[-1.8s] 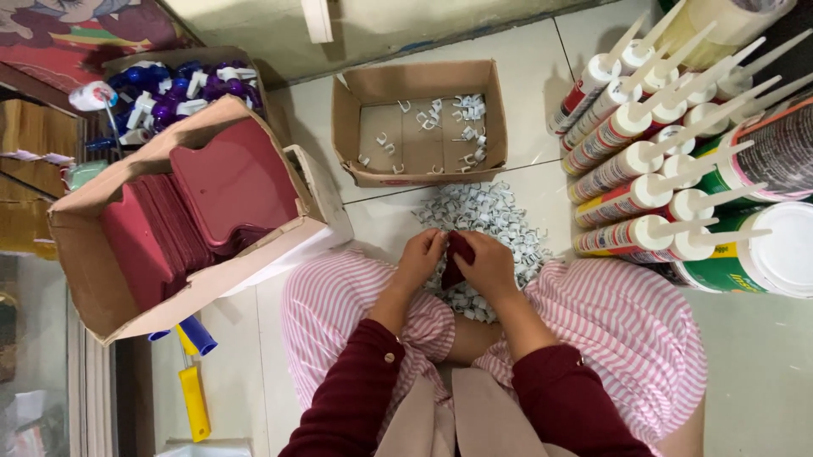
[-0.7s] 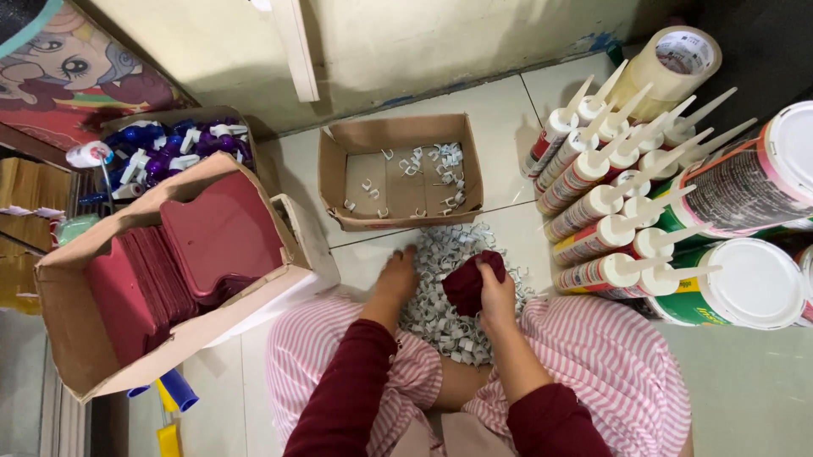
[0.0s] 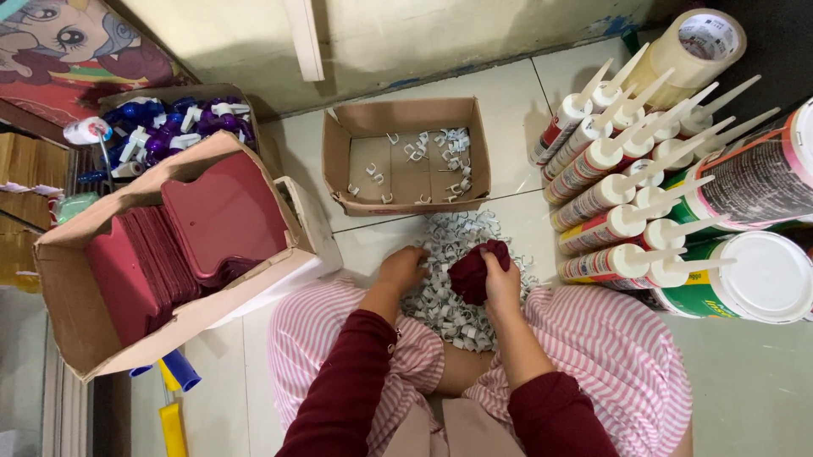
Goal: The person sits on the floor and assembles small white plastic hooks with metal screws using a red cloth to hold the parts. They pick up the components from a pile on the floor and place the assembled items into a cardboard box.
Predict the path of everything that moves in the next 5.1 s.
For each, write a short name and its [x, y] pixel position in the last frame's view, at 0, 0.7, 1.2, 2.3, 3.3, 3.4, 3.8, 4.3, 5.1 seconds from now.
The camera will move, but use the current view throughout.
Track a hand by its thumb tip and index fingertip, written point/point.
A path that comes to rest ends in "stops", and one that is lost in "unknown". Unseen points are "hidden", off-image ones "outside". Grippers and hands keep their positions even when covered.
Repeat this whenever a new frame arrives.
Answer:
dark red cloth: [474, 272] [451, 272] [462, 269] [460, 275] [452, 274] [456, 272] [479, 259] [477, 254] [458, 269]
left hand: [423, 269]/[426, 255] [439, 260]/[447, 261] [434, 251]/[442, 258] [430, 251]/[437, 263] [440, 259]/[444, 278] [441, 262]/[444, 281] [440, 243]/[442, 261] [415, 278]/[404, 252] [437, 256]/[441, 252]
right hand: [482, 249]/[485, 250] [455, 267]/[454, 264] [455, 259]/[453, 247] [460, 266]/[458, 250] [451, 265]/[451, 256] [455, 263]/[456, 255] [489, 241]/[486, 245] [481, 240]/[481, 237] [450, 264]/[461, 245]

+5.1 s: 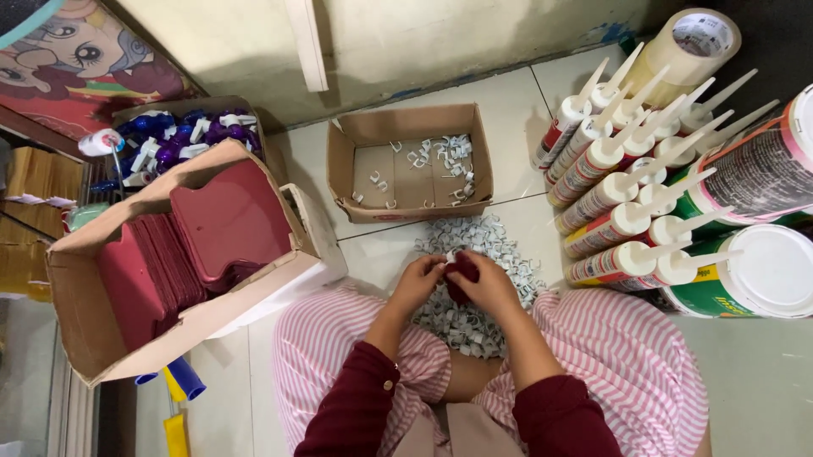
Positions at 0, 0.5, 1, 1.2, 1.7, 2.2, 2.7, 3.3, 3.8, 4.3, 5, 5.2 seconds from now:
dark red cloth: [461, 278] [463, 272] [464, 273] [465, 268] [461, 268] [454, 266] [465, 268] [461, 268] [468, 275] [480, 262] [469, 271] [488, 259]
left hand: [440, 265]/[444, 261] [443, 265]/[446, 262] [455, 268]/[458, 263] [462, 276]/[457, 261] [448, 261]/[445, 254] [444, 264]/[441, 255] [444, 258]/[448, 259] [448, 262]/[450, 261] [450, 261]/[452, 259] [451, 265]/[452, 262] [455, 270]/[455, 268] [450, 265]/[449, 263]
right hand: [452, 273]/[463, 253] [459, 269]/[464, 253] [463, 258]/[463, 261] [463, 256]/[463, 258] [461, 243]/[453, 244] [451, 259]/[452, 244] [470, 251]/[463, 255] [455, 258]/[456, 250] [460, 259]/[458, 257] [487, 241]/[488, 243] [470, 250]/[472, 250] [495, 235]/[485, 237]

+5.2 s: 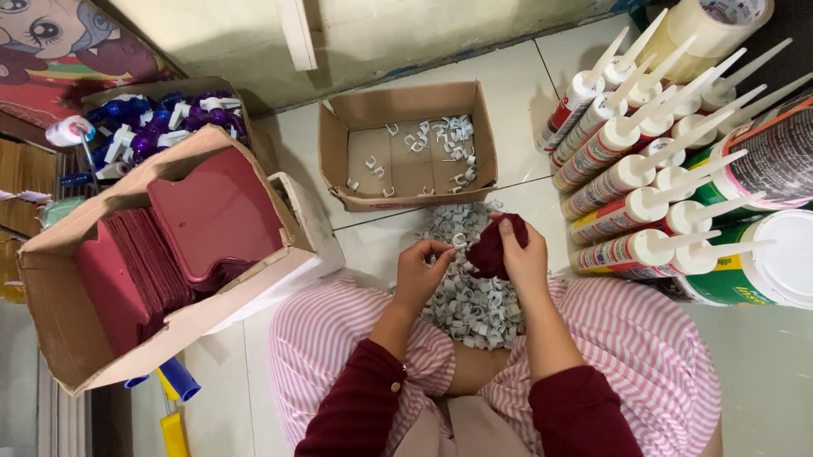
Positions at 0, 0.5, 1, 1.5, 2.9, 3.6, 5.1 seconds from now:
dark red cloth: [494, 246] [470, 262] [502, 243] [487, 237] [470, 259] [468, 265] [465, 267]
white plastic hook: [459, 241] [459, 253] [432, 190] hidden hidden hidden hidden
left hand: [454, 253]/[453, 252] [459, 259]/[458, 257] [431, 202]/[429, 199] [409, 240]/[412, 217] [448, 254]/[453, 253] [452, 254]/[452, 258] [450, 252]/[448, 250]
right hand: [502, 220]/[491, 223] [468, 238]/[468, 252] [513, 213]/[513, 229] [493, 234]/[497, 221] [475, 235]/[474, 238] [465, 246]/[465, 248] [450, 261]/[456, 236]

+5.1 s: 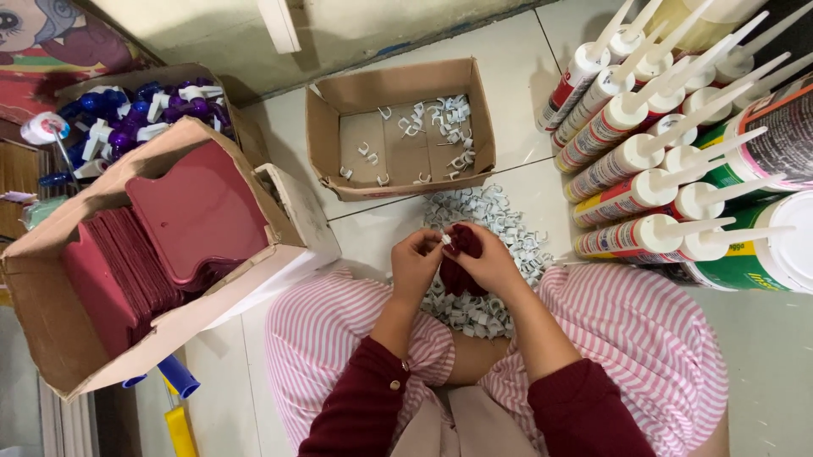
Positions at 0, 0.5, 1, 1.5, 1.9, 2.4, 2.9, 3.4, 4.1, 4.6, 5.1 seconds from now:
white plastic hook: [446, 239] [450, 230] [444, 231] [451, 245] [453, 252] [461, 253] [450, 240] [389, 93] hidden hidden hidden
left hand: [445, 243]/[443, 241] [442, 238]/[445, 227] [432, 232]/[439, 226] [449, 246]/[454, 244] [447, 243]/[452, 243] [451, 247]/[457, 245] [449, 241]/[453, 247] [417, 169]/[399, 153] [426, 285]/[417, 277] [432, 242]/[441, 233] [441, 241]/[441, 231]
right hand: [444, 253]/[450, 227] [457, 249]/[460, 234] [454, 238]/[463, 224] [464, 262]/[459, 242] [465, 263]/[455, 238] [474, 257]/[466, 245] [455, 231]/[462, 228] [467, 225]/[474, 219] [462, 233]/[470, 224] [461, 242]/[462, 225] [443, 247]/[446, 244]

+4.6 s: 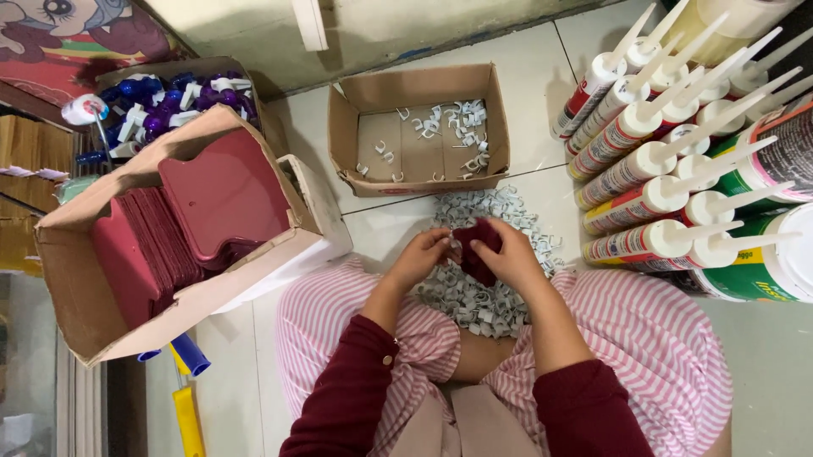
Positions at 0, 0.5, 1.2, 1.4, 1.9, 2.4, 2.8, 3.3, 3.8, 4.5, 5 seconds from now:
dark red cloth: [476, 250] [468, 258] [481, 254] [482, 256] [486, 250] [488, 244] [476, 254] [485, 251] [472, 255] [489, 247] [492, 240]
white plastic hook: [455, 242] [451, 236] [461, 236] [464, 240] [465, 239] [456, 225] [463, 233] [475, 248] [462, 227] [444, 199] [376, 138]
left hand: [446, 242]/[454, 234] [454, 241]/[455, 231] [464, 251]/[461, 235] [467, 253]/[462, 244] [469, 250]/[460, 248] [449, 229]/[461, 242] [452, 238]/[464, 238] [457, 241]/[469, 242] [459, 233]/[458, 244] [429, 205]/[436, 203] [443, 229]/[447, 217]
right hand: [475, 242]/[476, 226] [457, 246]/[459, 244] [465, 242]/[468, 233] [473, 244]/[471, 236] [478, 241]/[476, 230] [490, 227]/[484, 212] [467, 241]/[468, 233] [481, 229]/[485, 234] [459, 236]/[469, 248] [489, 212]/[484, 227] [511, 205]/[503, 215]

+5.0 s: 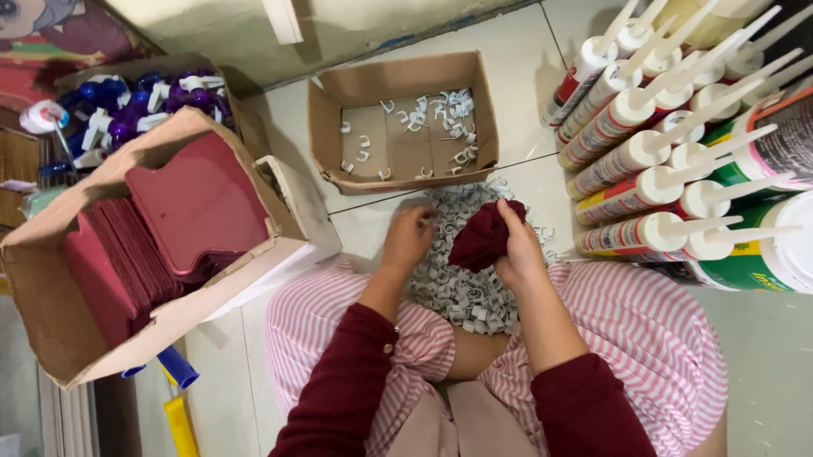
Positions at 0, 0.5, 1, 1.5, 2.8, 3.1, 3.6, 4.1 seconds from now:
dark red cloth: [483, 235] [485, 233] [466, 244] [456, 253] [472, 237] [468, 240] [472, 238] [469, 247]
left hand: [432, 226]/[436, 213] [438, 230]/[440, 224] [447, 236]/[450, 230] [447, 232]/[444, 229] [435, 221]/[439, 247] [454, 239]/[446, 247] [434, 222]/[433, 244] [452, 231]/[454, 241]
right hand: [501, 199]/[493, 209] [483, 212]/[489, 207] [455, 221]/[462, 227] [437, 229]/[442, 226] [470, 220]/[477, 211] [456, 228]/[462, 233] [467, 193]/[469, 205] [463, 234]/[457, 233]

